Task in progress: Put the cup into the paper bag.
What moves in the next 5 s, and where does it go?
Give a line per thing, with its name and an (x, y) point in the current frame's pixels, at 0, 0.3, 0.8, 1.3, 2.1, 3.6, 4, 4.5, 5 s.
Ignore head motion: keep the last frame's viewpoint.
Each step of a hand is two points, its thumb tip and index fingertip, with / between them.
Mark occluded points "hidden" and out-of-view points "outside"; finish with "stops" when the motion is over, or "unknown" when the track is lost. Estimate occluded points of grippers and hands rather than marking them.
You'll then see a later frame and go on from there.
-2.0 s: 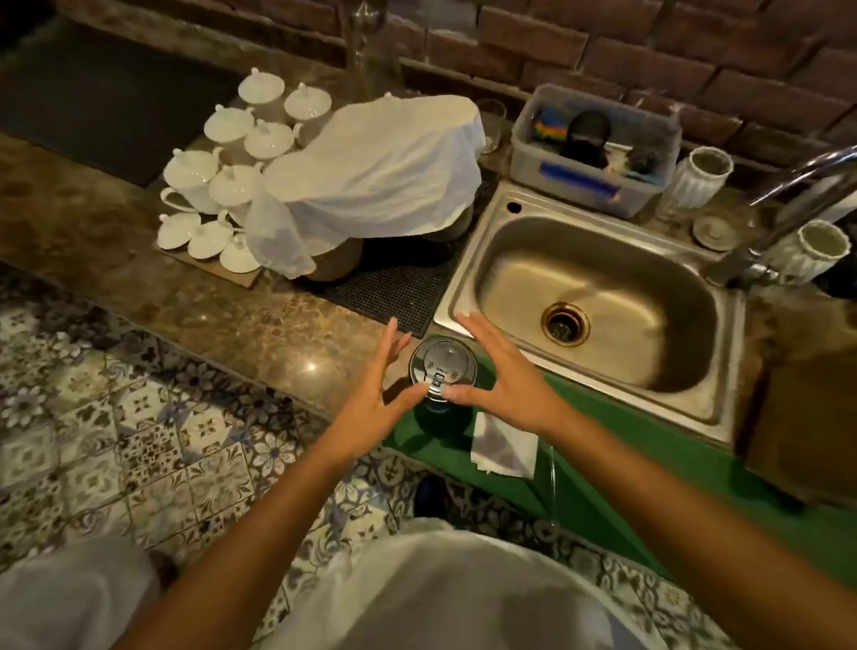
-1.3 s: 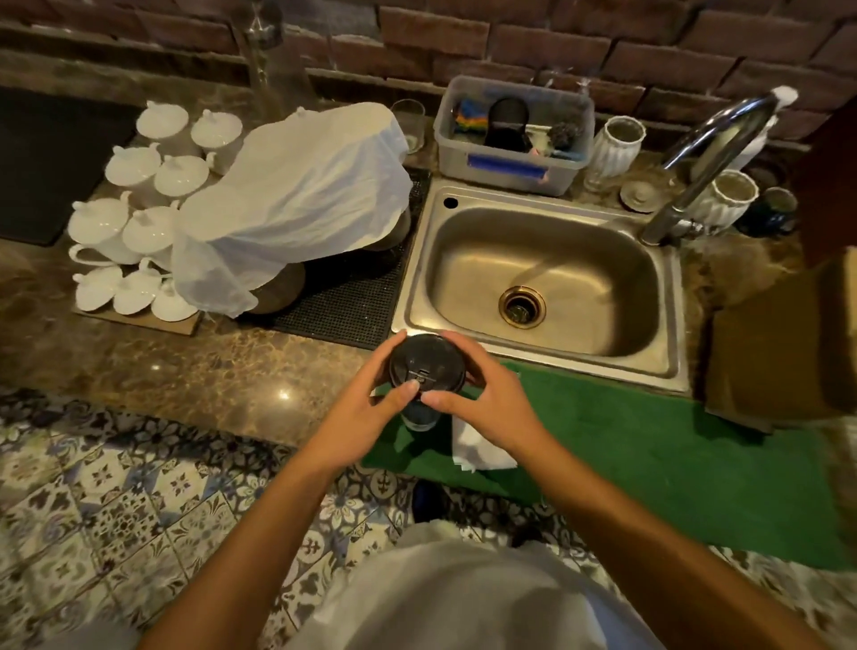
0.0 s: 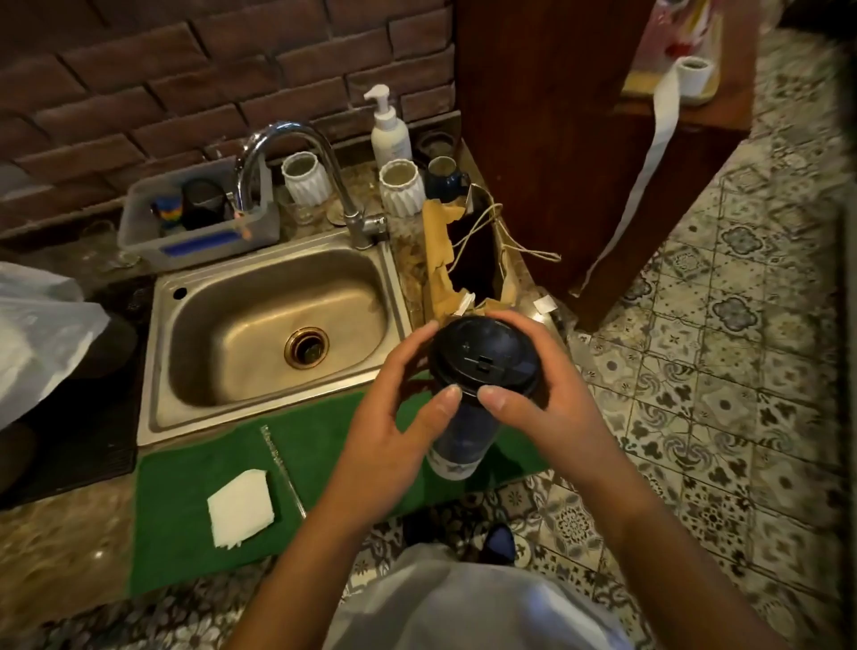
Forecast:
blue cup with black lid: (475, 391) (460, 352) (498, 303) (581, 227) (564, 202) (458, 280) (460, 280) (488, 270) (488, 270)
brown paper bag: (466, 265) (466, 265) (472, 278) (458, 292) (478, 343) (474, 343) (469, 346) (464, 345) (480, 308)
left hand: (456, 388)/(443, 324) (422, 336)/(416, 291) (465, 265)/(423, 200) (449, 259)/(418, 193) (454, 294)/(427, 243) (435, 306)/(403, 266) (427, 311)/(393, 277) (433, 315)/(383, 291) (279, 464)/(241, 447)
right hand: (478, 388)/(486, 314) (477, 362)/(496, 288) (533, 293)/(543, 247) (608, 214)/(589, 181) (548, 233)/(553, 167) (447, 313)/(458, 257) (456, 305)/(446, 265) (465, 300)/(456, 267) (323, 408)/(311, 371)

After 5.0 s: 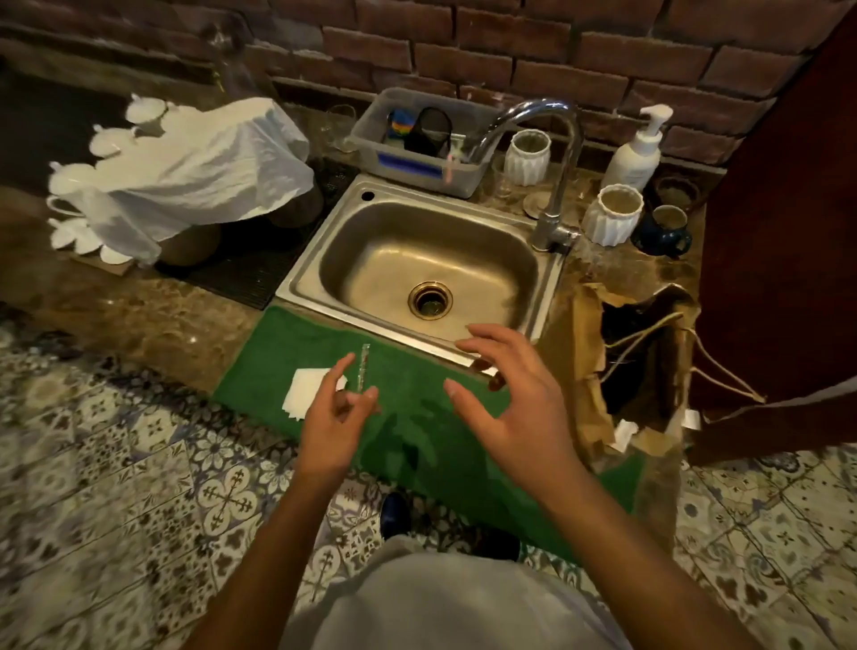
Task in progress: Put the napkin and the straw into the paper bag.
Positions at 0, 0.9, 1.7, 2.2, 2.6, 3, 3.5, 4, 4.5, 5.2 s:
brown paper bag: (632, 375) (632, 375) (632, 375) (632, 375) (632, 375) (632, 375) (598, 395) (582, 397) (590, 393) (594, 396)
white napkin: (308, 393) (318, 393) (311, 383) (387, 373) (574, 413) (740, 457) (850, 421) (704, 390) (684, 399) (685, 407)
clear wrapped straw: (363, 369) (363, 369) (379, 375) (444, 336) (609, 310) (691, 316) (846, 335) (701, 307) (702, 323) (731, 324)
left hand: (373, 390)/(354, 355) (306, 384)/(304, 338) (304, 367)/(303, 351) (388, 351)/(375, 290) (527, 377)/(515, 293) (642, 403)/(628, 320) (639, 384)/(633, 291) (586, 376)/(592, 287) (573, 362)/(580, 279) (573, 358)/(585, 284)
right hand: (450, 381)/(459, 342) (346, 417)/(366, 414) (379, 407)/(380, 400) (453, 413)/(435, 405) (602, 424)/(557, 394) (699, 427)/(675, 414) (805, 403)/(799, 390) (663, 366)/(666, 340) (644, 386)/(668, 352) (648, 401)/(694, 354)

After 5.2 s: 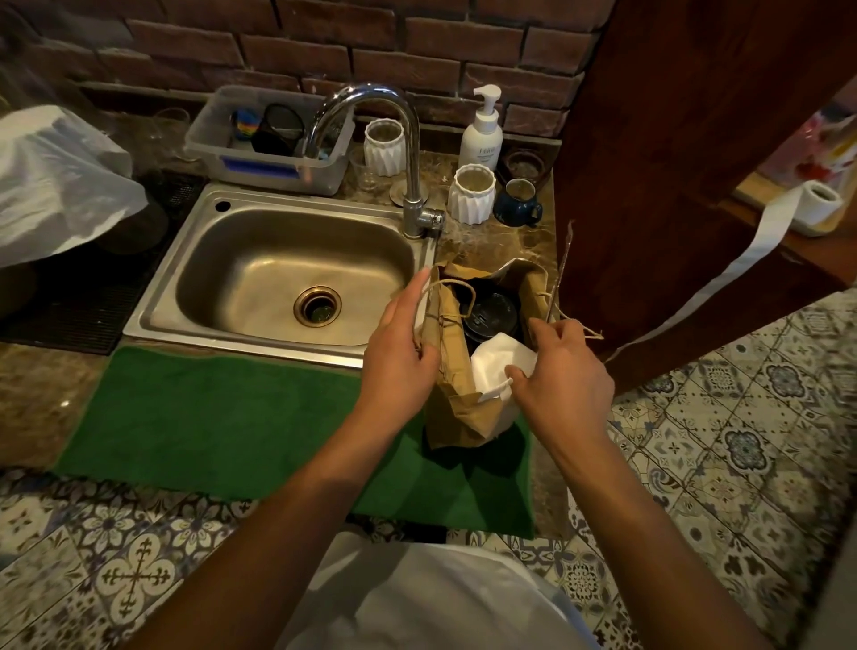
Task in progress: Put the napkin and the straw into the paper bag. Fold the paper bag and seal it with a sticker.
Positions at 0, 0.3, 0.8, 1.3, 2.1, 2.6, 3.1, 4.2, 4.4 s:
blue cup with black lid: (491, 315) (491, 315) (491, 315) (491, 315) (491, 315) (491, 315) (491, 315) (473, 389) (455, 394)
brown paper bag: (475, 369) (480, 369) (476, 363) (478, 357) (471, 363) (471, 371) (473, 374) (436, 378) (423, 380)
white napkin: (499, 366) (494, 365) (481, 390) (481, 390) (481, 390) (481, 390) (481, 390) (423, 407) (408, 416)
clear wrapped straw: (560, 279) (537, 284) (559, 267) (555, 260) (503, 362) (501, 344) (474, 391) hidden hidden
left hand: (430, 339)/(424, 265) (461, 361)/(435, 278) (439, 360)/(429, 276) (445, 363)/(424, 281) (435, 370)/(426, 289) (431, 370)/(425, 286) (426, 372)/(430, 287) (403, 318)/(426, 300) (398, 318)/(421, 304)
right hand: (507, 363)/(537, 312) (480, 380)/(518, 317) (506, 383)/(540, 311) (526, 353)/(542, 278) (525, 301)/(518, 307) (499, 322)/(501, 308) (532, 313)/(530, 296) (502, 448)/(502, 307) (489, 449)/(503, 303)

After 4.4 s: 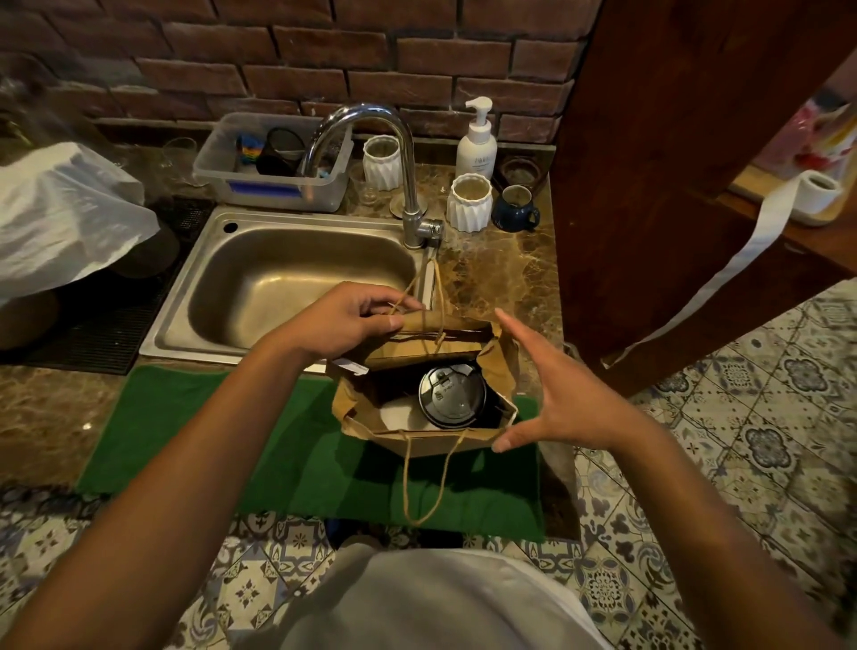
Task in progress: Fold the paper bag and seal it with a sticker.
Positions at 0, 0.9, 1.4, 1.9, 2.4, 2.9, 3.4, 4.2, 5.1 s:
blue cup with black lid: (451, 395) (453, 368) hidden hidden hidden hidden hidden hidden hidden
brown paper bag: (426, 386) (444, 382) (443, 382) (445, 385) (449, 408) (446, 406) (446, 407) (448, 405) (455, 404)
left hand: (397, 325)/(419, 310) (385, 398)/(350, 321) (381, 374)/(372, 350) (382, 367)/(378, 349) (388, 379)/(385, 352) (449, 363)/(430, 386) (437, 365)/(416, 377) (445, 378)/(438, 332) (439, 393)/(434, 356)
right hand: (490, 450)/(497, 306) (509, 351)/(536, 313) (500, 398)/(517, 322) (502, 373)/(502, 359) (508, 368)/(511, 360) (501, 375)/(505, 364) (492, 371)/(497, 355) (474, 374)/(486, 332) (485, 367)/(494, 361)

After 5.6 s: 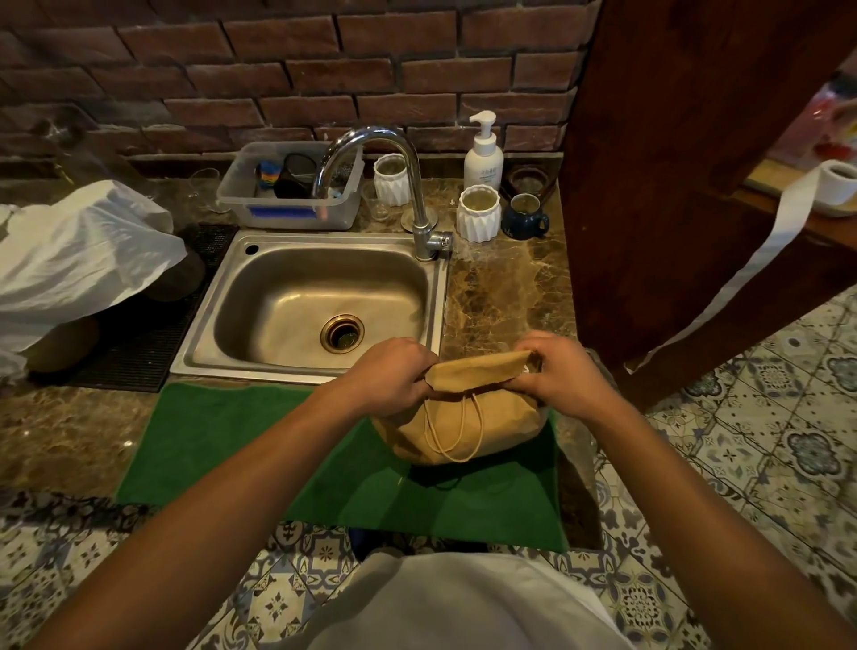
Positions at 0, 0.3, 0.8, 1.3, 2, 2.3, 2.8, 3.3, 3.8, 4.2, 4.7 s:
brown paper bag: (463, 409) (459, 406) (460, 412) (468, 414) (468, 469) (471, 461) (468, 439) (467, 430) (457, 419) (461, 418) (461, 395)
small white sticker: hidden hidden hidden hidden hidden hidden hidden hidden (576, 377) (582, 376) (578, 343)
left hand: (439, 384)/(431, 386) (429, 372)/(426, 375) (450, 376)/(435, 376) (461, 375)/(450, 372) (466, 400)/(416, 396) (451, 398)/(437, 410) (451, 388)/(431, 400) (452, 376)/(433, 395) (434, 374)/(422, 395) stops
right hand: (499, 385)/(504, 367) (496, 376)/(501, 368) (512, 372)/(507, 359) (484, 371)/(483, 346) (466, 392)/(474, 396) (476, 390)/(481, 390) (481, 382)/(484, 377) (495, 358)/(507, 353) (573, 355)/(598, 354) (576, 381)/(589, 384) (586, 344)/(587, 348)

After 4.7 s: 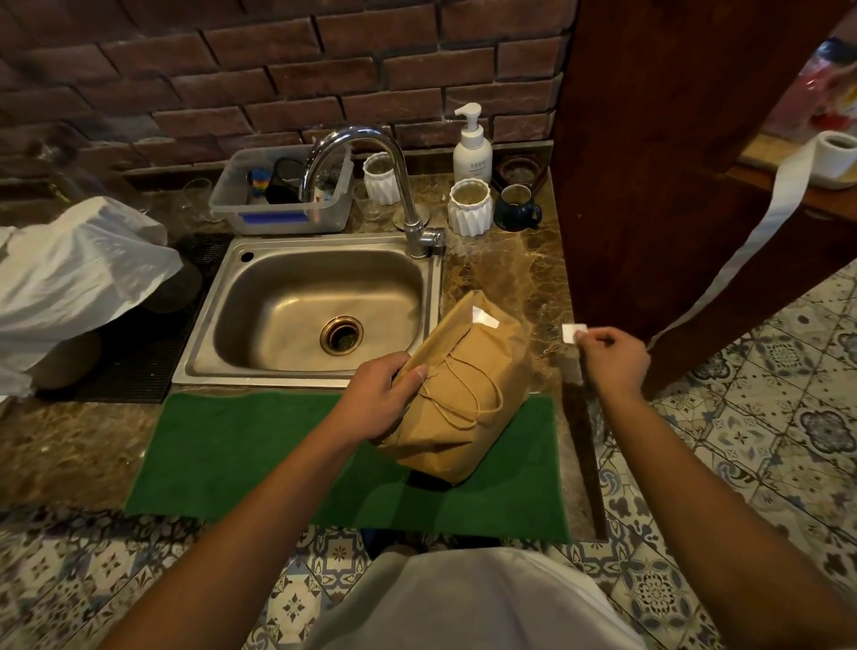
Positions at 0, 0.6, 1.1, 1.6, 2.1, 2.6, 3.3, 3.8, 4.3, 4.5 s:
brown paper bag: (455, 391) (462, 329) (458, 317) (441, 299) (427, 287) (424, 295) (438, 405) (462, 445) (466, 422) (471, 424)
small white sticker: (573, 332) (448, 340) (443, 337) (437, 321) (432, 305) (420, 317) (444, 379) (454, 391) (461, 392) (465, 393)
left hand: (424, 367)/(418, 389) (430, 347)/(434, 364) (433, 341)/(440, 362) (423, 330)/(435, 341) (432, 303)/(438, 308) (399, 303)/(415, 302) (449, 352)/(435, 370) (457, 382)/(438, 391) (461, 381)/(441, 379) (465, 383)/(444, 383)
right hand: (581, 333)/(583, 337) (450, 342)/(454, 342) (443, 332)/(449, 338) (434, 312)/(446, 328) (435, 300)/(459, 313) (415, 304)/(453, 340) (439, 369)/(433, 299) (461, 393)/(473, 384) (454, 408)/(461, 389) (458, 408)/(464, 390)

